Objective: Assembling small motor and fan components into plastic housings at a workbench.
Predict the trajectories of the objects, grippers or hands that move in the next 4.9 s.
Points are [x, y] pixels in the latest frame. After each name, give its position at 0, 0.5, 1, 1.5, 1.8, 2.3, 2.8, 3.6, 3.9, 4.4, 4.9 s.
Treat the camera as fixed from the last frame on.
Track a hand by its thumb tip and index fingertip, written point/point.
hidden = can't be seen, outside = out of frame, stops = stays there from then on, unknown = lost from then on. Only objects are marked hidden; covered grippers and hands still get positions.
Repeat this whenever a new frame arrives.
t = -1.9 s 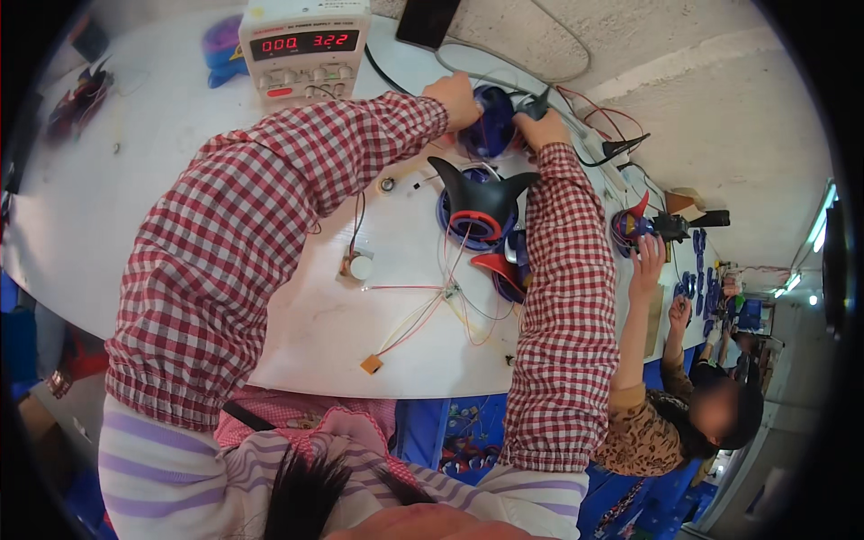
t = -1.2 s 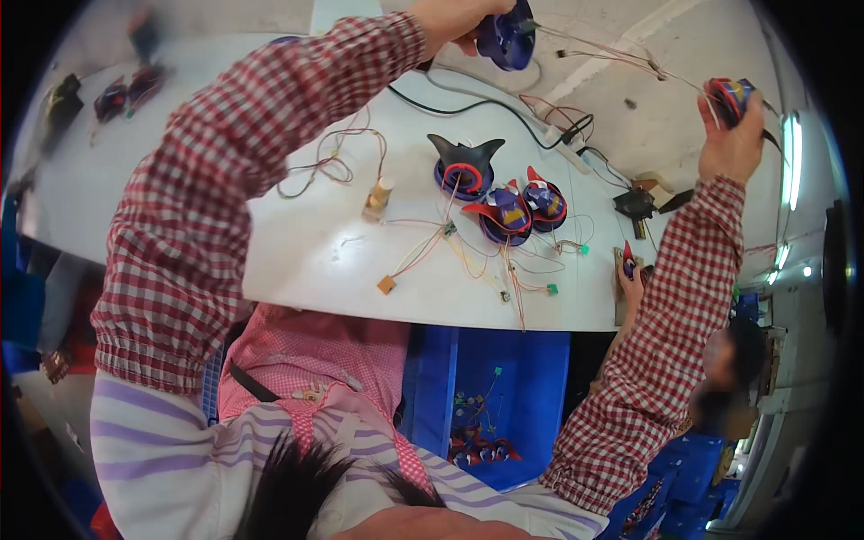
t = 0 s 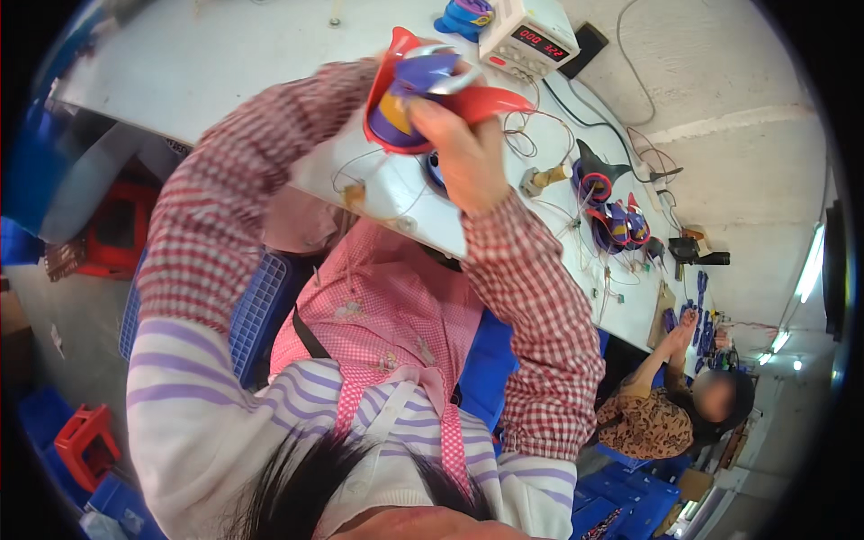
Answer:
purple toy head with red cape: [421, 94] [364, 78] [366, 93] stops
round blue plastic base: [437, 173] [458, 165] [478, 158] [475, 176] stops
wooden-handled test probe: [543, 180] [543, 180] [543, 180] [502, 167] [491, 171] stops
wired circuit board with speaker: [354, 196] [353, 151] [353, 152] [354, 153] [354, 153] [348, 153] [343, 154] [358, 156] [360, 155] [353, 157] [358, 162]
left hand: [442, 76]/[449, 80] [350, 116]/[349, 97] [452, 138]/[456, 118] [456, 154]/[456, 141] [454, 152]/[455, 139] [447, 148]/[453, 120] [320, 250]/[323, 227] [373, 262]/[385, 246] [343, 253]/[352, 236] [374, 153]/[377, 146] [370, 158]/[372, 148]
right hand: [415, 110]/[429, 62] [376, 91]/[377, 66] [569, 168]/[587, 163] [505, 171]/[511, 161] [485, 175]/[497, 166] [479, 175]/[496, 163] [371, 302]/[371, 279] [379, 265]/[375, 253] [386, 261]/[384, 248] [444, 264]/[458, 244] [461, 232]/[472, 211]

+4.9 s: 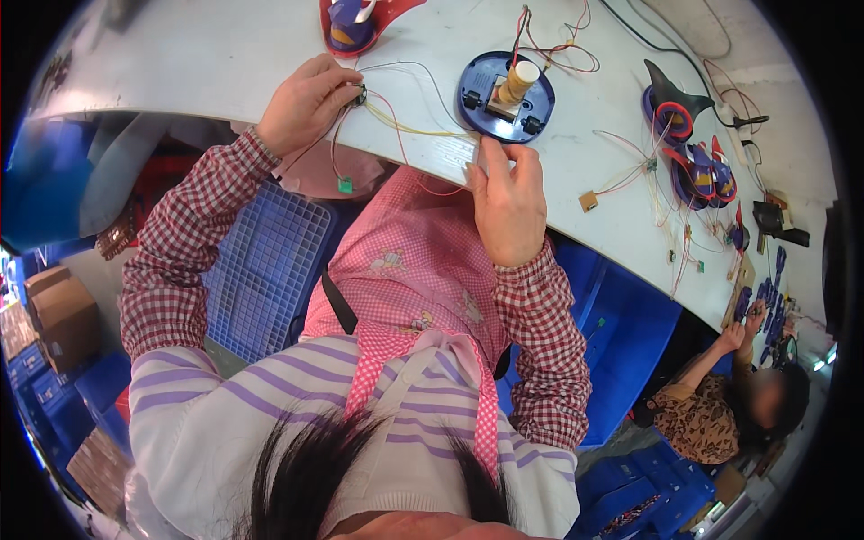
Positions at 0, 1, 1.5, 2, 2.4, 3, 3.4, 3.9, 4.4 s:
wired circuit board with speaker: [358, 96] [373, 94] [378, 96] [378, 98] [384, 91] [378, 98] [379, 92] [377, 90] [346, 97]
left hand: [351, 89]/[354, 78] [345, 200]/[348, 174] [361, 207]/[382, 198] [381, 210]/[393, 208] [376, 204]/[384, 188] [379, 217]/[386, 202] [381, 196]/[389, 197] [382, 195]/[388, 194] [476, 148]/[473, 51]
right hand: [481, 168]/[490, 141] [494, 195]/[483, 182] [451, 220]/[441, 202] [398, 231]/[397, 211] [410, 220]/[412, 202] [396, 230]/[402, 217] [399, 222]/[401, 208] [394, 216]/[395, 205] [525, 179]/[553, 137]

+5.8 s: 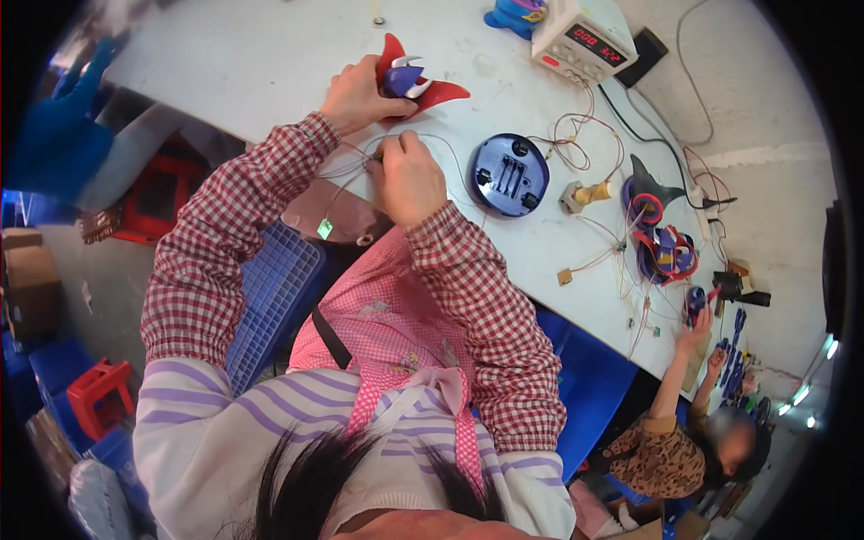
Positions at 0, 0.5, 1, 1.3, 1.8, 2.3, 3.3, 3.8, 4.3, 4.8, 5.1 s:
purple toy head with red cape: [404, 81] [504, 135] [466, 97] [279, 10] outside stops
round blue plastic base: [509, 175] [509, 188] [465, 132] [284, 28] hidden hidden hidden hidden hidden hidden hidden
wired circuit board with speaker: [377, 155] [498, 223] [488, 166] hidden hidden hidden hidden hidden hidden hidden hidden
purple toy head with red cape: [648, 197] [648, 197] [648, 197] [648, 197] [648, 197] [648, 197] [648, 197] [639, 167] [650, 176] [720, 180] [778, 238]
round blue plastic base: [630, 202] [630, 202] [630, 202] [630, 202] [630, 202] [630, 202] [630, 202] [630, 202] [642, 193] [713, 219] [728, 279]
wired circuit board with speaker: [620, 246] [620, 246] [620, 246] [620, 246] [620, 246] [620, 246] [620, 246] [620, 246] [620, 246] [684, 226] [739, 277]
left hand: [414, 110]/[384, 67] [503, 159]/[503, 121] [468, 106]/[464, 83] [291, 2]/outside [324, 185]/[341, 175] [306, 334]/[311, 335] [537, 223]/[541, 215] [618, 171]/[646, 176] [628, 181]/[656, 167] [715, 203]/[720, 165] [782, 250]/[789, 222]
right hand: [379, 170]/[390, 152] [526, 170]/[535, 163] [506, 114]/[520, 88] [460, 230]/[460, 212] [491, 341]/[490, 341] [496, 334]/[497, 331] [619, 325]/[619, 313] [661, 170]/[658, 165] [655, 175]/[646, 176] [717, 232]/[718, 228] [736, 306]/[738, 294]

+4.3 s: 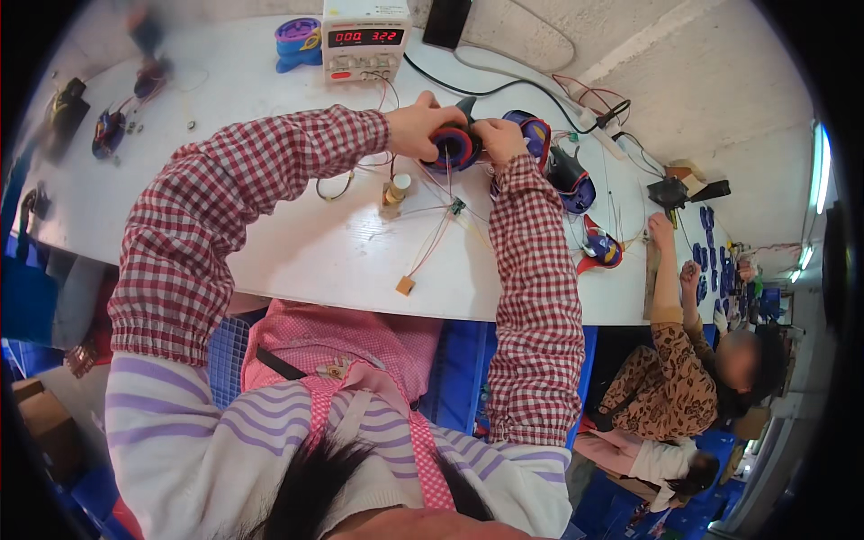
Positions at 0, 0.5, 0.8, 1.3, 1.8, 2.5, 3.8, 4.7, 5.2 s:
wooden-handled test probe: [394, 194] [394, 194] [394, 194] [394, 194] [394, 194] [343, 222] [331, 235] [343, 235] [343, 235]
purple toy head with red cape: [454, 138] [504, 96] [463, 134] [165, 179] [224, 148] [221, 161] stops
round blue plastic base: [451, 162] [526, 154] [580, 227] [343, 273] [334, 244] [326, 245] [327, 227] [338, 236] [338, 236]
wired circuit board with speaker: [458, 207] [467, 185] [418, 244] [205, 252] [231, 218] stops
left hand: [426, 159]/[459, 122] [505, 136]/[494, 80] [442, 227]/[509, 113] [163, 212]/[151, 172] [212, 171]/[207, 134] [300, 228]/[294, 210] [288, 214]/[289, 207] [231, 335]/[238, 328] [221, 314]/[211, 299]
right hand: [469, 130]/[464, 135] [553, 165]/[561, 156] [619, 257]/[623, 234] [379, 279]/[373, 263] [368, 254]/[378, 252] [312, 233]/[320, 221] [302, 234]/[301, 228] [238, 327]/[227, 315] [234, 291]/[232, 283]

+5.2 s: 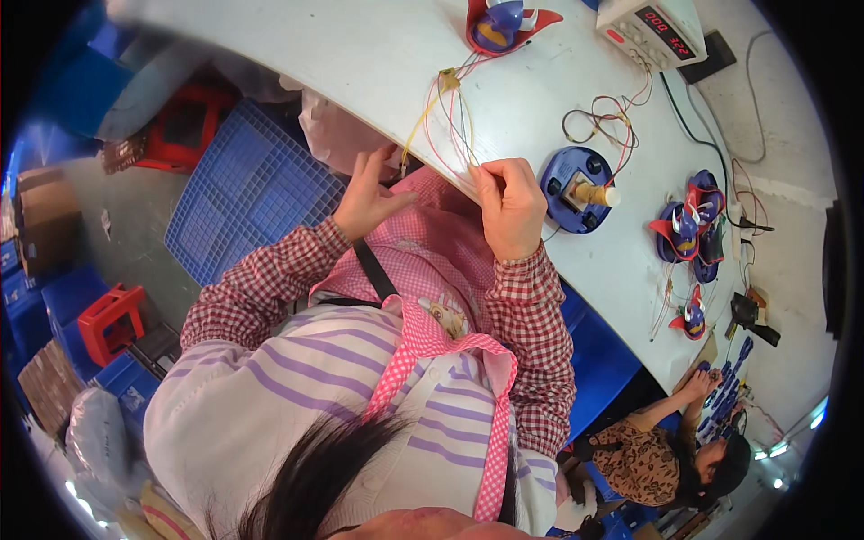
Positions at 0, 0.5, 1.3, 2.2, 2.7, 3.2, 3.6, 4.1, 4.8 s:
wired circuit board with speaker: [447, 80] [447, 78] [445, 77] [443, 155] [449, 165] [447, 77] [452, 85] [461, 83] [458, 79]
left hand: [401, 178]/[395, 155] [401, 189]/[405, 176] [397, 199]/[402, 187] [413, 196]/[418, 184] [419, 210]/[427, 196] [444, 204]/[451, 200] [458, 201]/[466, 199] [480, 198]/[486, 197] [471, 188]/[469, 191]
right hand: [480, 174]/[488, 166] [495, 165]/[492, 166] [483, 170]/[481, 163] [446, 64]/[451, 61] [456, 73]/[463, 70] [497, 128]/[506, 114] [483, 207]/[485, 183] [524, 193]/[524, 176] [506, 200]/[516, 178]

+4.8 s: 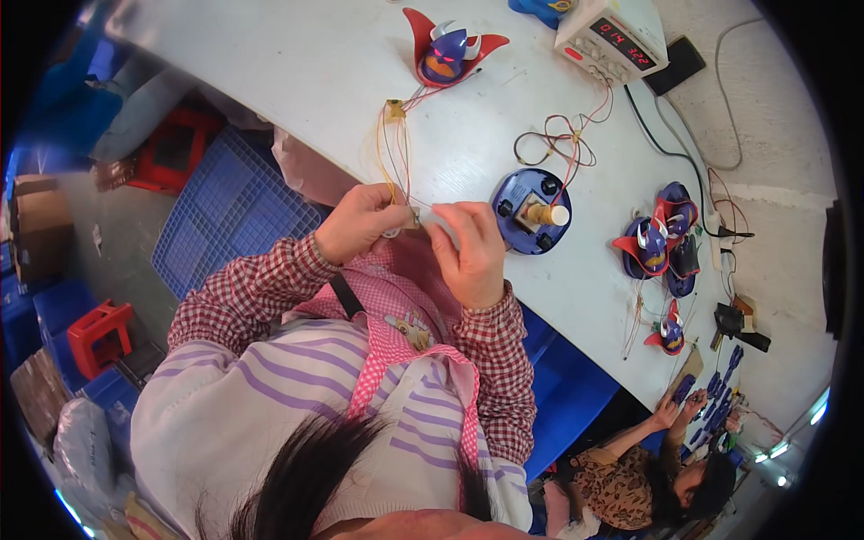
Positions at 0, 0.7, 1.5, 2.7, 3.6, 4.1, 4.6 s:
wooden-handled test probe: [544, 215] [544, 215] [544, 215] [557, 231] [611, 207] stops
purple toy head with red cape: [447, 55] [447, 55] [447, 55] [447, 55] [444, 42] [501, 73] [544, 198]
round blue plastic base: [531, 212] [531, 212] [531, 212] [546, 214] [527, 187] [527, 187] [528, 234]
wired circuit board with speaker: [394, 109] [390, 102] [400, 101] [371, 95] [450, 136] [499, 167] [478, 222]
right hand: [439, 224]/[445, 202] [423, 225]/[423, 214] [426, 218]/[429, 206] [566, 226]/[576, 227] [355, 77]/[356, 66] [531, 161]/[541, 150] [571, 202]/[582, 198]

